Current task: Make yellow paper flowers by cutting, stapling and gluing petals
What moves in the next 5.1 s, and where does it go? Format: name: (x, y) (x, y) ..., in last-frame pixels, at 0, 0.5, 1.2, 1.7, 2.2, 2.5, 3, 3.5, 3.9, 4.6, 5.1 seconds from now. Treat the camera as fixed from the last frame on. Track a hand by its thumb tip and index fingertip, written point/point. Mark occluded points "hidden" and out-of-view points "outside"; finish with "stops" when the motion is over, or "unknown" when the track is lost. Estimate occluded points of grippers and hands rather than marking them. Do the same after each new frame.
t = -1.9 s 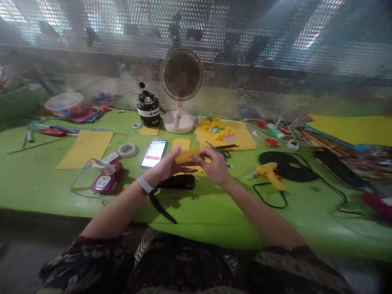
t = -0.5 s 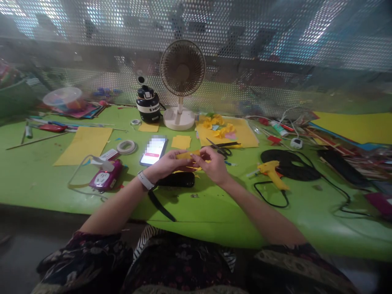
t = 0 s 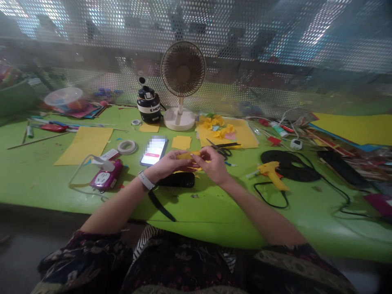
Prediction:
folded yellow paper piece: (186, 156) (187, 156) (187, 153) (189, 148) (190, 149) (190, 150) (191, 150) (195, 154) (188, 149) (189, 151) (191, 152)
left hand: (195, 162)/(197, 159) (195, 162)/(193, 154) (191, 153)/(189, 145) (191, 153)/(188, 156) (191, 152)/(187, 157) (192, 152)/(186, 158) (190, 148)/(187, 153) (195, 153)/(193, 159) (184, 143)/(182, 145) (186, 143)/(184, 153) (194, 155)/(189, 160)
right hand: (190, 155)/(199, 158) (191, 154)/(199, 159) (187, 159)/(195, 164) (190, 157)/(197, 163) (190, 157)/(194, 165) (190, 158)/(195, 165) (190, 158)/(195, 166) (187, 163)/(192, 165) (196, 157)/(194, 156) (196, 164)/(186, 162) (195, 162)/(189, 161)

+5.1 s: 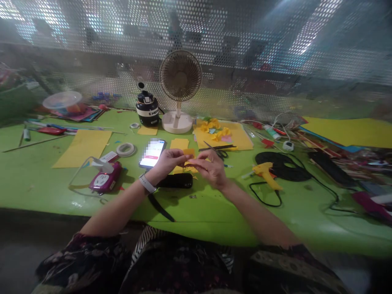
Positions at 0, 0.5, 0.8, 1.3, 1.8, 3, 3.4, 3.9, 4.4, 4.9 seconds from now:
folded yellow paper piece: (189, 154) (193, 155) (193, 154) (193, 155) (194, 157) (192, 156) (192, 157) (188, 152) (185, 150) (183, 147)
black scissors: (219, 152) (219, 152) (219, 152) (219, 152) (219, 152) (219, 152) (219, 152) (214, 150) (216, 152) (205, 154)
left hand: (192, 156)/(187, 161) (191, 159)/(194, 159) (194, 160)/(197, 160) (194, 160)/(196, 160) (194, 161)/(195, 162) (194, 161)/(190, 163) (195, 161)/(191, 163) (190, 155)/(185, 155) (187, 151)/(181, 151) (185, 146)/(181, 148)
right hand: (193, 163)/(187, 162) (195, 154)/(197, 156) (193, 155)/(197, 158) (193, 155)/(197, 156) (196, 152)/(197, 158) (193, 155)/(193, 150) (195, 155)/(193, 150) (219, 156)/(220, 153) (220, 157)/(223, 157) (199, 157)/(206, 154)

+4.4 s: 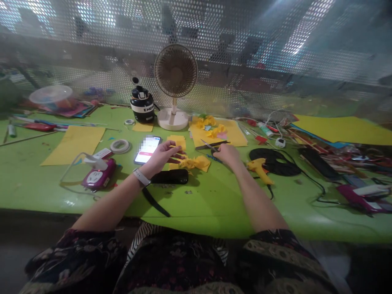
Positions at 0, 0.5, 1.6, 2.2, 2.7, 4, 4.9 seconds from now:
black scissors: (212, 149) (200, 150) (196, 161) stops
left hand: (182, 147)/(177, 147) (181, 143)/(176, 145) (186, 148)/(181, 150) (186, 149)/(180, 149) (185, 149)/(181, 148) (185, 148)/(181, 150) (187, 149)/(184, 152)
right hand: (215, 154)/(218, 154) (195, 153)/(201, 150) (188, 168)/(195, 168) (189, 169)/(194, 168) (189, 168)/(196, 169) stops

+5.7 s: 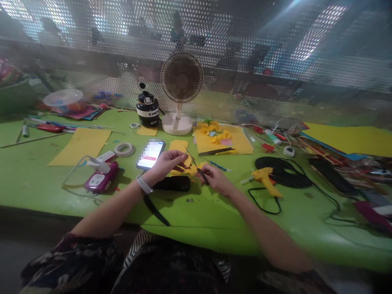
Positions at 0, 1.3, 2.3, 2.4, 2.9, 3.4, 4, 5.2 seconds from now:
folded yellow paper piece: (187, 160) (182, 154) (179, 153) (179, 152) (186, 156) (188, 165) hidden hidden
black scissors: (200, 171) (208, 166) (217, 155) stops
black stapler: (172, 184) (172, 184) (172, 184) (172, 184) (172, 184) (172, 184) (177, 183) (196, 138)
left hand: (189, 156)/(187, 159) (179, 147)/(181, 152) (183, 154)/(184, 148) (183, 153)/(184, 146) (188, 158)/(190, 151) (189, 179)/(190, 159) (179, 187)/(177, 179) (197, 139)/(198, 136)
right hand: (192, 176)/(201, 177) (199, 165)/(206, 168) (220, 158)/(221, 159) (217, 155)/(218, 156) (199, 156)/(201, 159) (200, 174)/(207, 175) (201, 169)/(206, 165) (208, 168)/(204, 168)

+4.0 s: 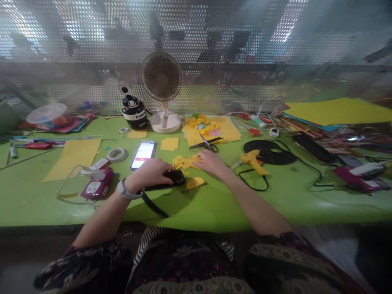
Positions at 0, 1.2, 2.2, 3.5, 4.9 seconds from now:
black stapler: (170, 177) (185, 133) stops
left hand: (173, 181)/(172, 174) (186, 134)/(187, 131) (190, 134)/(188, 146) (186, 166)/(188, 165) (185, 163)/(183, 169)
right hand: (194, 161)/(198, 157) (199, 160)/(197, 161) (200, 147)/(194, 143) (185, 160)/(186, 162) (184, 160)/(189, 164)

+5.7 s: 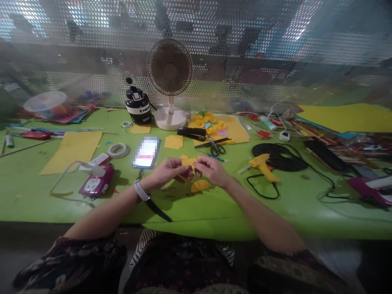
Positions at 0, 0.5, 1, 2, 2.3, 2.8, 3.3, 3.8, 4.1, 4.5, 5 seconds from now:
left hand: (191, 167)/(190, 171) (188, 160)/(186, 163) (185, 157)/(182, 162) (189, 167)/(188, 171) (189, 171)/(193, 169) (191, 173)/(192, 172) (192, 174)/(194, 173) (192, 175)/(193, 174) (192, 174)/(192, 176) stops
right hand: (191, 164)/(197, 169) (191, 161)/(195, 167) (191, 166)/(192, 170) (190, 169)/(189, 169) (189, 166)/(191, 167) (187, 167)/(192, 167) (188, 167)/(192, 168) (187, 165)/(193, 167) (189, 164)/(194, 168) (187, 165)/(193, 168) (188, 168)/(192, 173)

